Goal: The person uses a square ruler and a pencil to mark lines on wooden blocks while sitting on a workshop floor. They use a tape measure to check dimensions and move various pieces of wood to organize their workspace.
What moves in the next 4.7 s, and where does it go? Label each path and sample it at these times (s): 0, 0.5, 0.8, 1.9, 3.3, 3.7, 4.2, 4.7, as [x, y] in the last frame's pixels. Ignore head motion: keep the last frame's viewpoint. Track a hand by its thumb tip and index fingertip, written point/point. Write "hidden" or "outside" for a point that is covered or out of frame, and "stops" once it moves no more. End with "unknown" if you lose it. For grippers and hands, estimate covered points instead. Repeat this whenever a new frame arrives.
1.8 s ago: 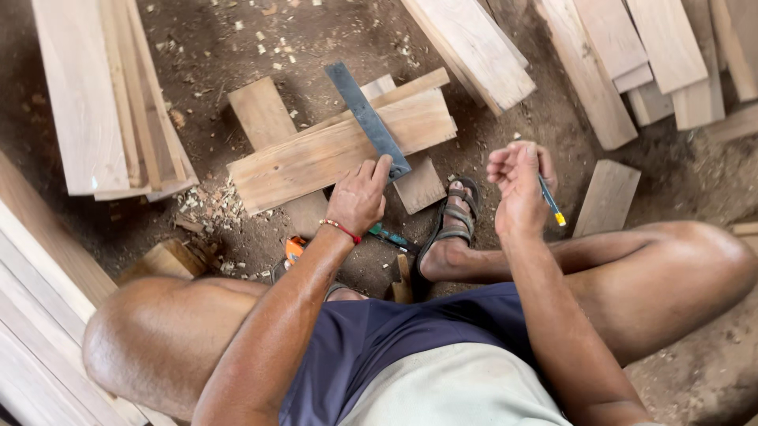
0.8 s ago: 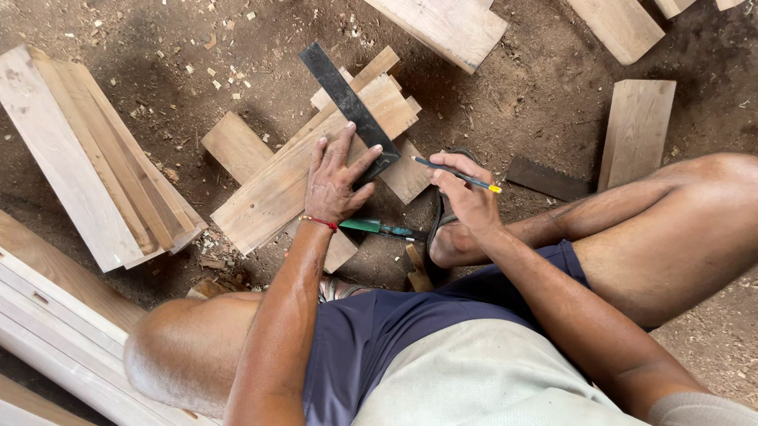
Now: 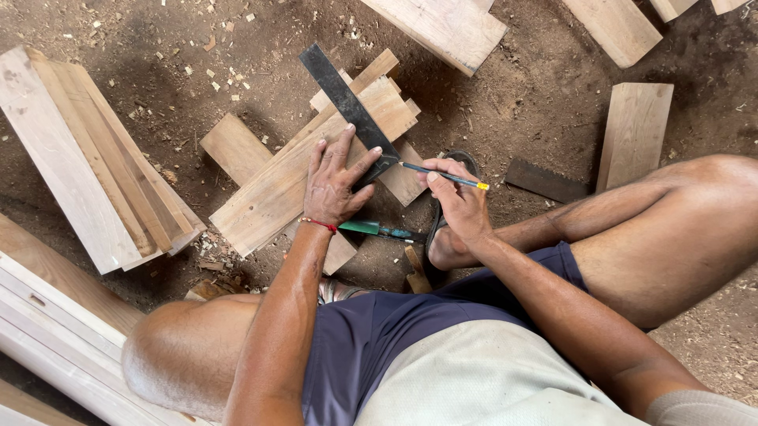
black metal try square: [351, 106] [350, 105] [350, 104] [342, 118] [264, 216] stops
dark pencil with yellow end: [445, 175] [436, 167] [431, 168] [431, 136] [149, 357] [156, 347] [171, 323] [206, 293]
left hand: [372, 190]/[380, 151] [370, 189]/[380, 149] [371, 190]/[381, 150] [365, 165]/[341, 133] [94, 373]/[148, 315] [110, 352]/[166, 312] [146, 318]/[172, 294] [195, 282]/[201, 267]
right hand: [432, 176]/[424, 165] [424, 168]/[422, 150] [419, 170]/[419, 152] [411, 153]/[411, 149] [332, 248]/[308, 232] [332, 245]/[307, 232] stops

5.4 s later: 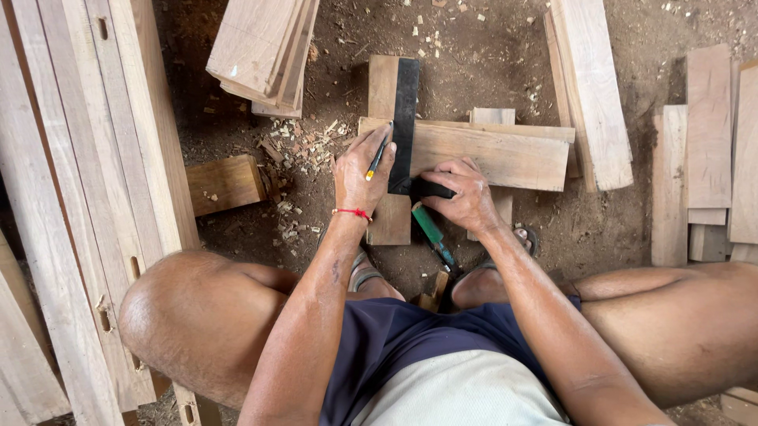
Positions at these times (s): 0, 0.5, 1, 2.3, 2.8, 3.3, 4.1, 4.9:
black metal try square: [404, 135] [415, 124] [373, 107] [262, 96] [402, 120] [415, 146] [403, 143] [402, 143]
dark pencil with yellow end: [379, 154] [363, 183] [354, 135] [280, 149] [385, 143] [350, 143] [352, 134] [360, 132]
left hand: [392, 145]/[386, 124] [384, 192]/[381, 195] [386, 144]/[385, 156] [289, 118]/[298, 122] [409, 158]/[407, 165] [332, 109]/[368, 124] [342, 116]/[368, 128] [359, 119]/[372, 119]
right hand: [427, 202]/[426, 176] [432, 199]/[434, 170] [410, 187]/[411, 141] [472, 149]/[465, 147] [423, 198]/[425, 158] [438, 211]/[444, 182] [432, 209]/[434, 179] [433, 209]/[435, 179]

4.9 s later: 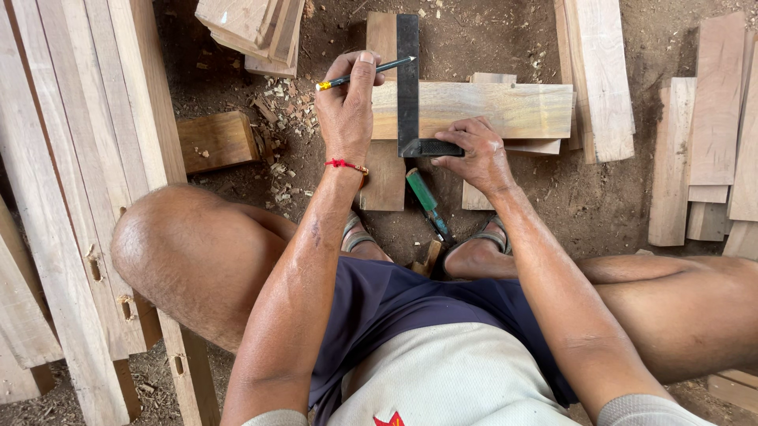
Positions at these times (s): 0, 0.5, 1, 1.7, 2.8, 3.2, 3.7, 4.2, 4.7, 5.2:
black metal try square: [407, 97] [408, 97] [409, 98] [408, 95] [475, 97] [508, 98] stops
dark pencil with yellow end: [365, 73] [371, 77] [379, 101] [379, 138] [608, 173] [575, 215] [550, 211] [545, 197] [540, 178] [540, 172]
left hand: [365, 58]/[378, 61] [377, 67]/[381, 61] [386, 101]/[380, 84] [389, 136]/[389, 135] [457, 167]/[483, 134] [469, 168]/[509, 144] [462, 173]/[503, 145] stops
right hand: [436, 168]/[439, 136] [437, 166]/[439, 136] [441, 163]/[440, 136] [436, 163]/[437, 135] [617, 171]/[579, 169] [576, 201]/[541, 208] [539, 193]/[534, 187] [539, 183]/[540, 173] [532, 167]/[538, 155] [526, 165]/[527, 159]

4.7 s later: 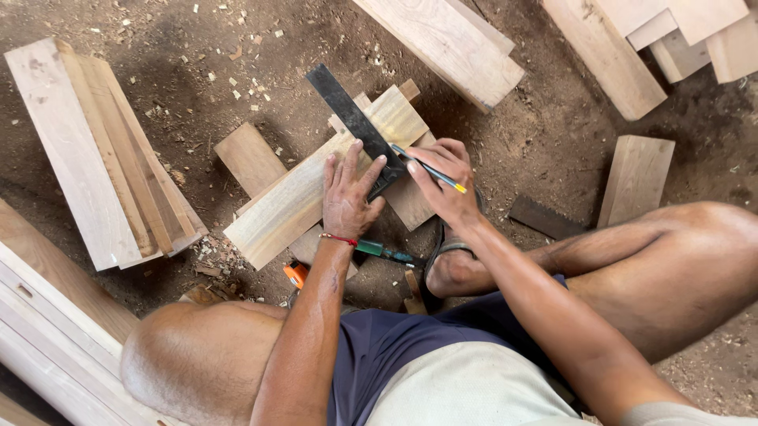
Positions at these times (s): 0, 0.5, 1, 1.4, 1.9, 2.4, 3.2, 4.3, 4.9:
black metal try square: [355, 120] [360, 121] [325, 121] [48, 300] [91, 296] [91, 296] [91, 296] [94, 294] [51, 278]
dark pencil with yellow end: [429, 169] [435, 153] [449, 179] [362, 201] [366, 199] [361, 194] [375, 174] [387, 157] [371, 182]
left hand: [375, 200]/[383, 157] [380, 197]/[384, 155] [332, 176]/[332, 147] [5, 274]/[25, 279] [30, 285]/[51, 289] unknown
right hand: [413, 166]/[411, 151] [417, 158]/[415, 150] [411, 177]/[423, 175] [332, 203]/[329, 196] [332, 200]/[328, 197] [331, 198]/[330, 194] [338, 175]/[338, 171] [348, 153]/[349, 138] [340, 174]/[338, 155]

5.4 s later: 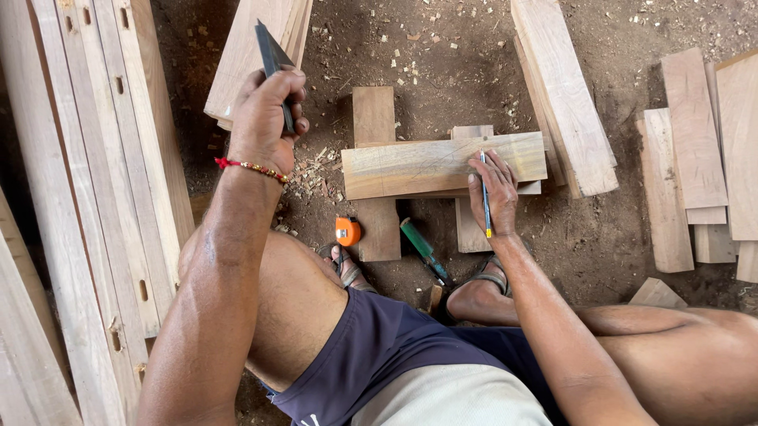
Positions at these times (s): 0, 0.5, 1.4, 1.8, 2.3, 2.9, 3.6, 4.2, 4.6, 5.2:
black metal try square: [276, 65] [374, 62] [401, 158] [397, 142] [324, 45] [258, 56] [224, 76] [221, 84] [262, 65] [251, 31]
dark pencil with yellow end: [486, 195] [485, 196] [481, 198] [518, 196] [471, 162] [472, 165] [475, 166] [467, 162] [464, 167] [474, 177]
left hand: [301, 78]/[291, 71] [377, 133]/[370, 102] [352, 192]/[369, 180] [346, 180]/[359, 174] [346, 102]/[328, 80] [334, 79]/[318, 76] [309, 78]/[298, 74] [307, 82]/[295, 78] [336, 117]/[321, 106] [237, 99]/[242, 85]
right hand: [471, 175]/[472, 161] [475, 177]/[475, 163] [468, 182]/[469, 166] [507, 164]/[499, 161] [459, 197]/[458, 137] [465, 177]/[464, 134] [458, 196]/[463, 137] [455, 189]/[458, 129] [460, 188]/[459, 134] [465, 189]/[473, 145]

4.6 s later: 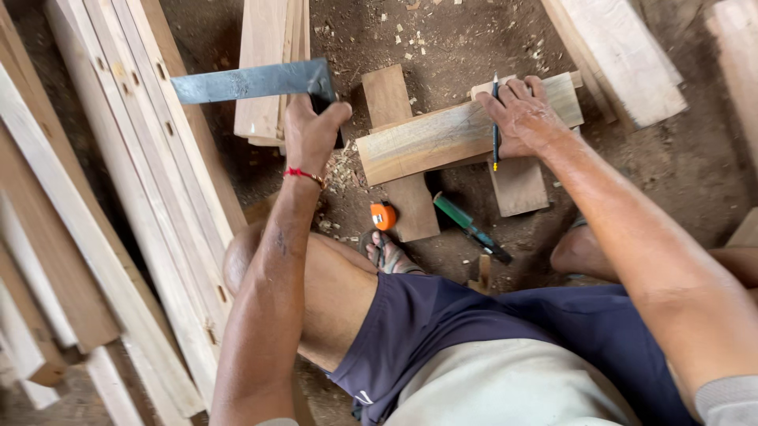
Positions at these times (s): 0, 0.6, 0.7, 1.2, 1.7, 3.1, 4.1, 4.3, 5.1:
black metal try square: [261, 82] [261, 60] [258, 65] [252, 69] [246, 73] [249, 67] [245, 64] [250, 54] [250, 54]
dark pencil with yellow end: [495, 123] [503, 129] [502, 129] [498, 130] [490, 126] [492, 128] [490, 125] [508, 113] [630, 101]
short pale wooden board: [469, 129] [469, 129] [469, 129] [469, 129] [469, 129] [469, 129] [469, 129] [469, 129] [464, 103]
left hand: [341, 108]/[327, 103] [268, 120]/[271, 107] [260, 117]/[266, 104] [255, 121]/[253, 99] [267, 128]/[249, 107] [277, 133]/[261, 114] [268, 118]/[246, 101] [330, 86]/[313, 52] [467, 141]/[460, 75]
right hand: [497, 146]/[480, 90] [498, 145]/[493, 96] [494, 147]/[490, 96] [484, 155]/[485, 97] [480, 146]/[474, 97] [487, 147]/[477, 95] [487, 139]/[478, 90] [488, 135]/[504, 73] [592, 93]/[669, 75]

